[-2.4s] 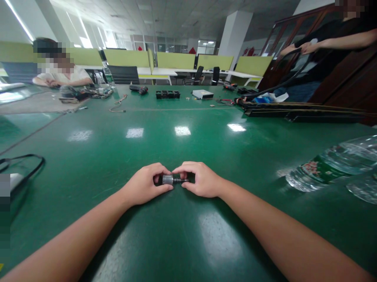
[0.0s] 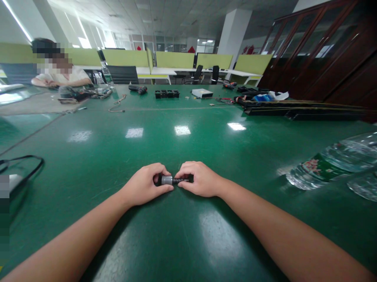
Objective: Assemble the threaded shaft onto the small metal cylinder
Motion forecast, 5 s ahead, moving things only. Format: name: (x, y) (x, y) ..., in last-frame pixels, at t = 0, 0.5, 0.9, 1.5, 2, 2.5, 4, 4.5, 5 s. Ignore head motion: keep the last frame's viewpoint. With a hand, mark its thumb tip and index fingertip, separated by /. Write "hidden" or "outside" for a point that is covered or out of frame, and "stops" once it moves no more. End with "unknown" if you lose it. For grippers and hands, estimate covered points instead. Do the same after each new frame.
right hand: (180, 184)/(176, 182) (179, 185)/(176, 183) (180, 184)/(177, 182) (181, 184)/(179, 182) (182, 183)/(181, 182) (185, 182)/(185, 181) (185, 179)/(180, 178) (181, 181)/(174, 175) (181, 182)/(175, 178)

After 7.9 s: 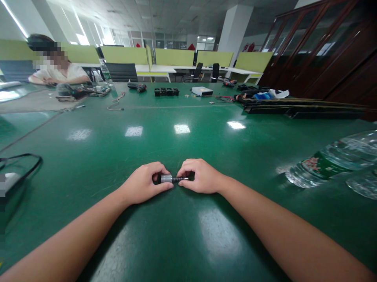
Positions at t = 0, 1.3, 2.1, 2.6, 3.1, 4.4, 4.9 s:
black spring-like threaded piece: (178, 179) (183, 178) (190, 172) (177, 178) stops
right hand: (181, 183)/(179, 181) (185, 182)/(185, 180) (189, 177)/(189, 176) (182, 180)/(172, 170) (181, 181)/(175, 179) (183, 183)/(177, 180) (182, 183)/(178, 180)

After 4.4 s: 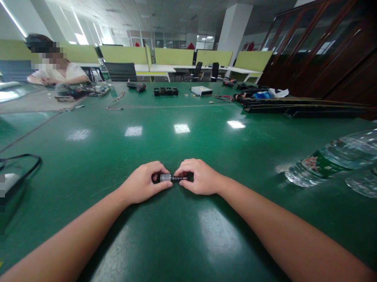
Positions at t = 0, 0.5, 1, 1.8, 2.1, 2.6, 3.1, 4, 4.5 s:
black spring-like threaded piece: (176, 179) (176, 179) (177, 179) (180, 179) (181, 178) (184, 177) (188, 174) (177, 178) (176, 179)
right hand: (182, 183)/(176, 180) (182, 183)/(178, 180) (182, 183)/(179, 181) (182, 183)/(181, 181) (183, 182)/(182, 180) (185, 181)/(185, 179) (187, 178)/(187, 177) (183, 180)/(176, 175) (182, 184)/(175, 179)

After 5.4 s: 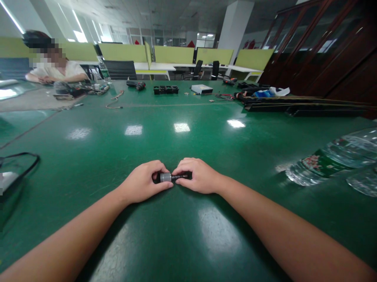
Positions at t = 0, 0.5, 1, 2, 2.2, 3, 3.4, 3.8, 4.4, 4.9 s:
black spring-like threaded piece: (176, 177) (176, 177) (175, 177) (176, 177) (177, 177) (181, 176) (187, 175) (190, 173) (175, 177) (175, 178)
right hand: (178, 181)/(172, 178) (180, 180)/(174, 178) (182, 180)/(175, 179) (180, 181)/(179, 179) (181, 181)/(179, 179) (183, 180)/(182, 178) (188, 177)/(187, 176) (189, 177)/(188, 176) (180, 179)/(174, 173) (180, 181)/(175, 179)

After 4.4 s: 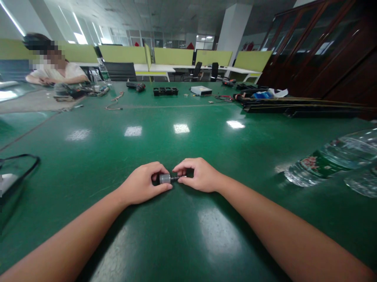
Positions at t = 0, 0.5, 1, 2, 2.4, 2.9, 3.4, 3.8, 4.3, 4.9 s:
right hand: (180, 181)/(174, 175) (180, 182)/(175, 180) (177, 184)/(171, 180) (180, 184)/(175, 182) (178, 183)/(178, 181) (179, 183)/(179, 181) stops

